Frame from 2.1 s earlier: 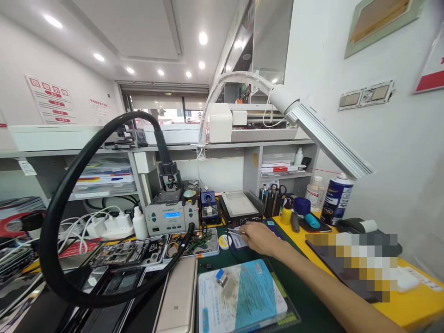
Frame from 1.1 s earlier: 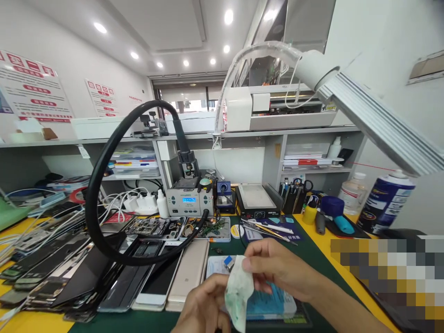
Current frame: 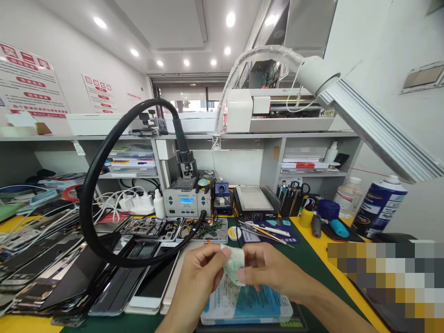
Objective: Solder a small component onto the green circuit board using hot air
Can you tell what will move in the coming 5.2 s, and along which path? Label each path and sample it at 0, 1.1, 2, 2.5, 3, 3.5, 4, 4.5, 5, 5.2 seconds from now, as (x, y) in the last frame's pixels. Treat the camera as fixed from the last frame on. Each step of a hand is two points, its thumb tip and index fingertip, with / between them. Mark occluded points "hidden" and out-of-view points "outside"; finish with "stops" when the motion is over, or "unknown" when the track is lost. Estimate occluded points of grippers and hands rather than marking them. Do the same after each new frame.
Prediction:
white cleaning cloth with green stains: (234, 265) (237, 267) (243, 232) (225, 230) (231, 247) (228, 248) (225, 248) (227, 247) stops
left hand: (231, 245)/(230, 266) (228, 255)/(237, 250) (242, 230)/(242, 228) (223, 229)/(222, 231) (225, 245)/(228, 244) (216, 246)/(227, 253) (210, 232)/(220, 236) (217, 242)/(228, 249) (219, 247)/(227, 257) (216, 246)/(227, 254)
right hand: (235, 280)/(240, 273) (237, 261)/(234, 262) (248, 231)/(243, 226) (249, 225)/(245, 227) (250, 221)/(248, 224) (255, 221)/(252, 224) (264, 235)/(266, 236) (258, 235)/(258, 242) (262, 237)/(261, 244) (265, 237)/(262, 244)

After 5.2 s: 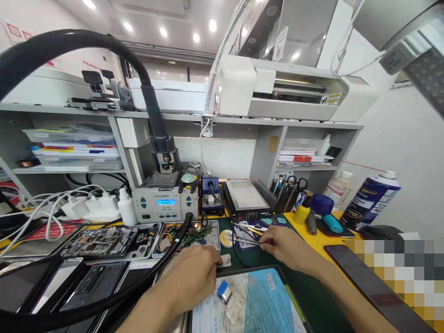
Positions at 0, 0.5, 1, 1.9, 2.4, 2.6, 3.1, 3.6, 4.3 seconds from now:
left hand: (208, 265)/(223, 271) (194, 255)/(204, 259) (197, 267)/(200, 273) (191, 235)/(187, 239) (178, 228)/(171, 238) (175, 243)/(168, 254) (179, 240)/(165, 252) (179, 243)/(164, 254) unknown
right hand: (265, 243)/(262, 251) (265, 243)/(263, 251) (263, 242)/(261, 244) (266, 233)/(263, 236) (273, 229)/(271, 233) (271, 229)/(269, 233) (271, 228)/(269, 232) (271, 228)/(270, 233) (270, 239)/(274, 241)

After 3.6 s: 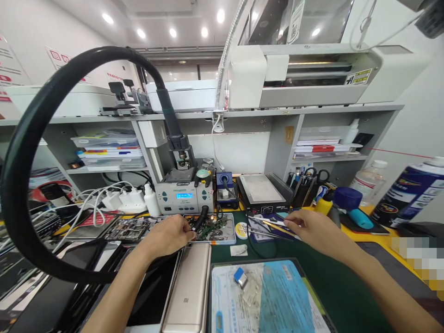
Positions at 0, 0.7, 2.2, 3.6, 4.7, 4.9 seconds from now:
metal tweezers: (264, 232) (264, 232) (327, 164) hidden hidden hidden
right hand: (288, 221)/(286, 226) (287, 233)/(290, 235) (335, 150)/(332, 149) (290, 192)/(287, 191) (287, 229)/(285, 221) (288, 230)/(288, 224)

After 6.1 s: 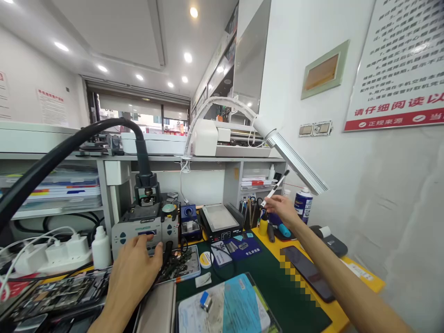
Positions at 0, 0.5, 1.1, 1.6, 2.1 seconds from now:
white brush and thin stick tool: (274, 191) (256, 192) (253, 194) (249, 193) (253, 198)
left hand: (158, 242)/(152, 238) (166, 245)/(164, 240) (179, 254)/(182, 254) (181, 257)/(185, 261) (181, 257)/(184, 261)
right hand: (261, 198)/(261, 196) (249, 195)/(250, 192) stops

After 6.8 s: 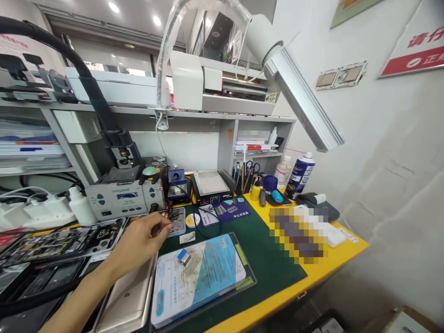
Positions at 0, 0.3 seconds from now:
left hand: (172, 226)/(170, 232) (180, 248)/(175, 259)

